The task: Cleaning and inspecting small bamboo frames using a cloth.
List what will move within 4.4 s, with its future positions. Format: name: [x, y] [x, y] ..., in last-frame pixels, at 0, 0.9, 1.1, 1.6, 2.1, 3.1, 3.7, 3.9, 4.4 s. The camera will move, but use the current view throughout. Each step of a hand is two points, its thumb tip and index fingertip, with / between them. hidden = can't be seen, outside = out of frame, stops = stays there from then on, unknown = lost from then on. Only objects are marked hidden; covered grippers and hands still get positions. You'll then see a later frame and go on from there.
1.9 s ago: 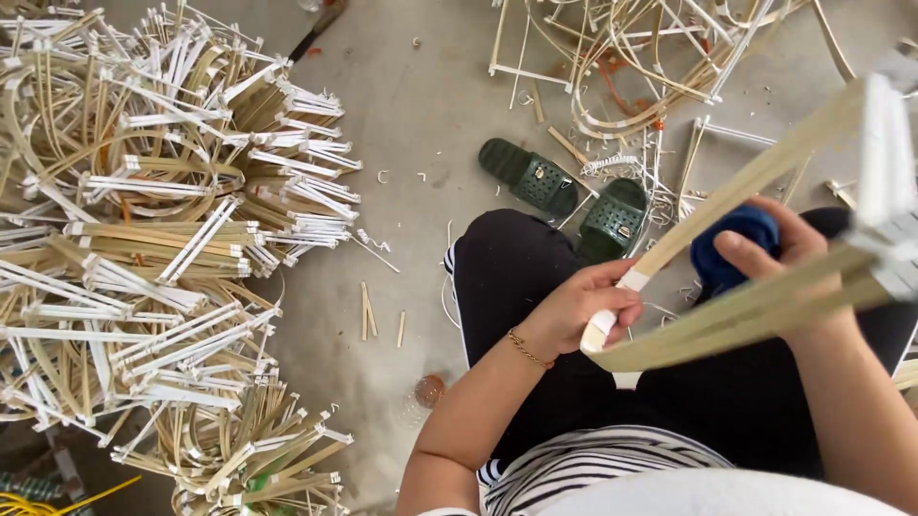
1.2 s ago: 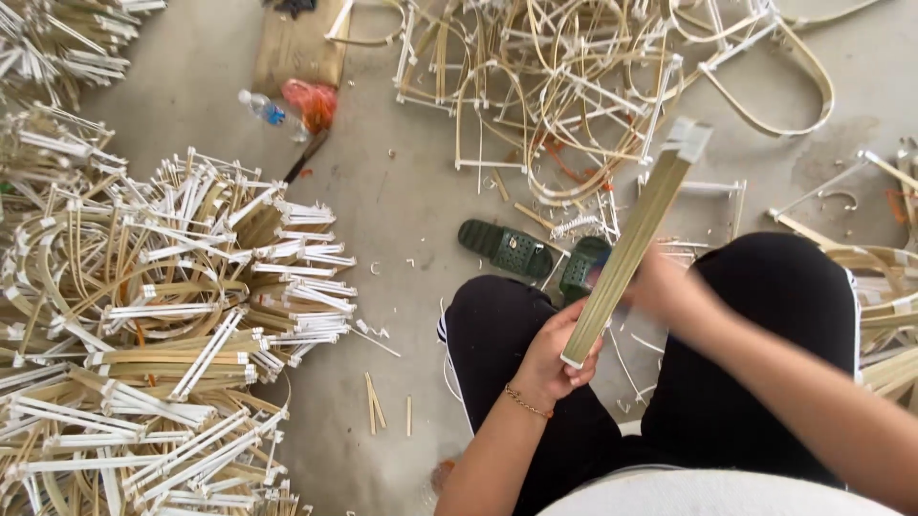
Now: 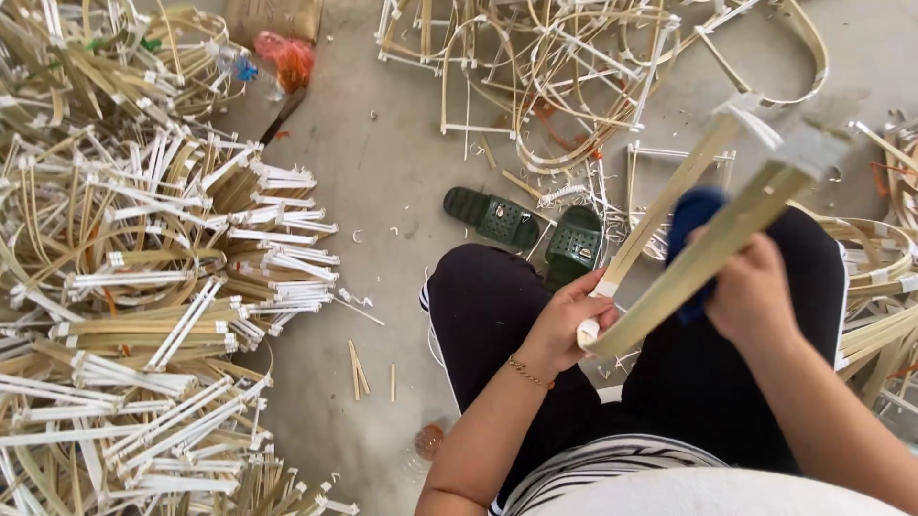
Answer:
blue cloth: [693, 244] [629, 270] [749, 292] [759, 317] [818, 355] hidden hidden hidden hidden
U-shaped bamboo frame bundle: [703, 258] [709, 253] [656, 306] [680, 335] [699, 386] [911, 322] [889, 255] [726, 310] [697, 283]
left hand: [611, 299]/[624, 269] [595, 281]/[602, 255] [581, 263]/[562, 222] [596, 284]/[578, 243] [601, 274]/[606, 256] [566, 224]/[564, 210] [604, 251]/[594, 218] [658, 254]/[654, 211] [643, 257]/[657, 257]
right hand: [694, 237]/[691, 231] [621, 266]/[621, 240] [760, 284]/[728, 231] [761, 283]/[745, 270] [792, 336]/[791, 315] [861, 348]/[876, 331] outside outside/[878, 282] [768, 366]/[717, 346]

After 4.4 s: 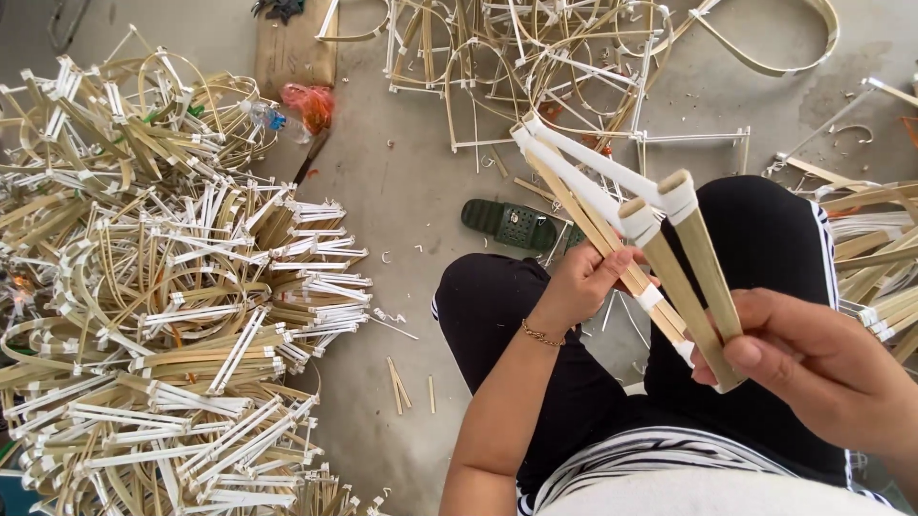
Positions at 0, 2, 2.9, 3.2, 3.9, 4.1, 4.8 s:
blue cloth: hidden hidden hidden hidden [632, 181] [609, 217] [647, 224]
U-shaped bamboo frame bundle: [674, 272] [646, 177] [657, 152] [635, 160] [680, 181] [649, 166] [622, 208]
left hand: [625, 252]/[642, 251] [627, 260]/[646, 241] [620, 270]/[631, 252] [616, 273]/[621, 269] [610, 279]/[623, 246] [608, 270]/[616, 243] [647, 291]/[665, 256]

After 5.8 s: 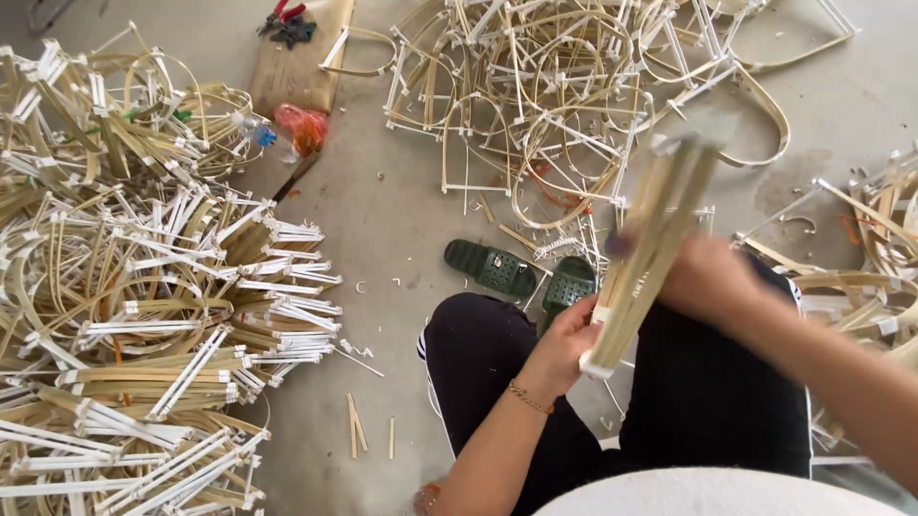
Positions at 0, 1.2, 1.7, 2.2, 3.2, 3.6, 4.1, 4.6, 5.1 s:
blue cloth: [620, 244] [667, 224] [671, 227] [674, 229] [619, 304] [672, 232] [678, 275] [715, 231] [750, 189]
U-shaped bamboo frame bundle: [648, 251] [612, 258] [628, 237] [617, 251] [631, 283] [665, 342] [633, 360] [670, 410] hidden
left hand: [610, 328]/[620, 306] [609, 331]/[622, 296] [603, 315]/[613, 301] [607, 315]/[615, 284] [603, 315]/[612, 292] [574, 294]/[590, 279] [527, 274]/[535, 249] [451, 285]/[420, 258] [466, 274]/[454, 253]
right hand: [645, 276]/[647, 254] [639, 241]/[651, 209] [633, 296]/[619, 278] [662, 243]/[657, 224] [633, 321]/[617, 290] [678, 244]/[681, 243] [679, 289]/[680, 283] [659, 292]/[665, 291] [743, 148]/[715, 172]

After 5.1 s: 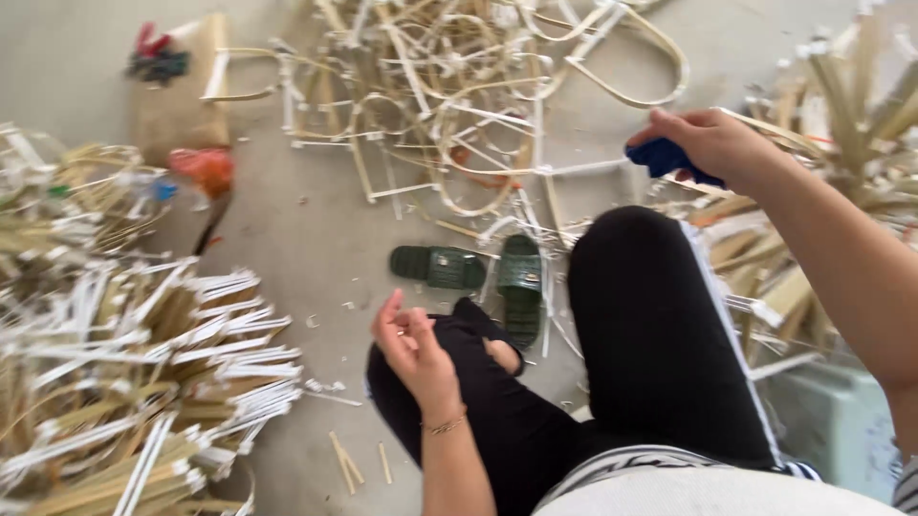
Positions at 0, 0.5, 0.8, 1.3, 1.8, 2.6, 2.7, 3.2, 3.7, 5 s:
blue cloth: [668, 158] [711, 244] [739, 235] [610, 325] [708, 266] [555, 205] [555, 261] [567, 196] [580, 132] [600, 246]
U-shaped bamboo frame bundle: hidden hidden [779, 181] [578, 360] [538, 329] [599, 230] [526, 223] [552, 231] [553, 211] [583, 212]
left hand: [414, 313]/[398, 294] [481, 295]/[483, 285] [489, 289]/[492, 285] [466, 270]/[507, 258] [449, 276]/[443, 252] [550, 302]/[553, 276] [543, 300]/[543, 275] [540, 305]/[546, 277] [541, 303]/[550, 277] [565, 308]/[578, 271]
right hand: [651, 121]/[632, 148] [710, 227]/[713, 239] [746, 203]/[735, 212] [636, 357]/[614, 337] [723, 236]/[701, 238] [538, 229]/[540, 213] [536, 247]/[533, 229] [541, 191]/[555, 153] [539, 167]/[566, 104] [584, 239]/[580, 231]

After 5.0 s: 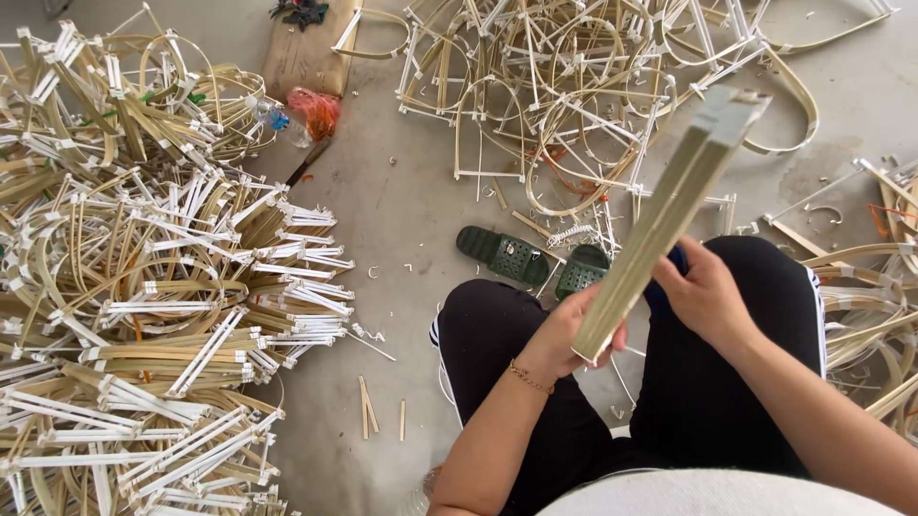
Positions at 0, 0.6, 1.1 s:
blue cloth: [667, 269] [607, 274] [683, 178]
U-shaped bamboo frame bundle: [663, 229] [669, 235] [639, 212]
left hand: [618, 314]/[640, 285] [609, 307]/[620, 269] [599, 310]/[613, 273]
right hand: [653, 257]/[650, 249] [626, 266]/[630, 246] [659, 188]/[654, 166]

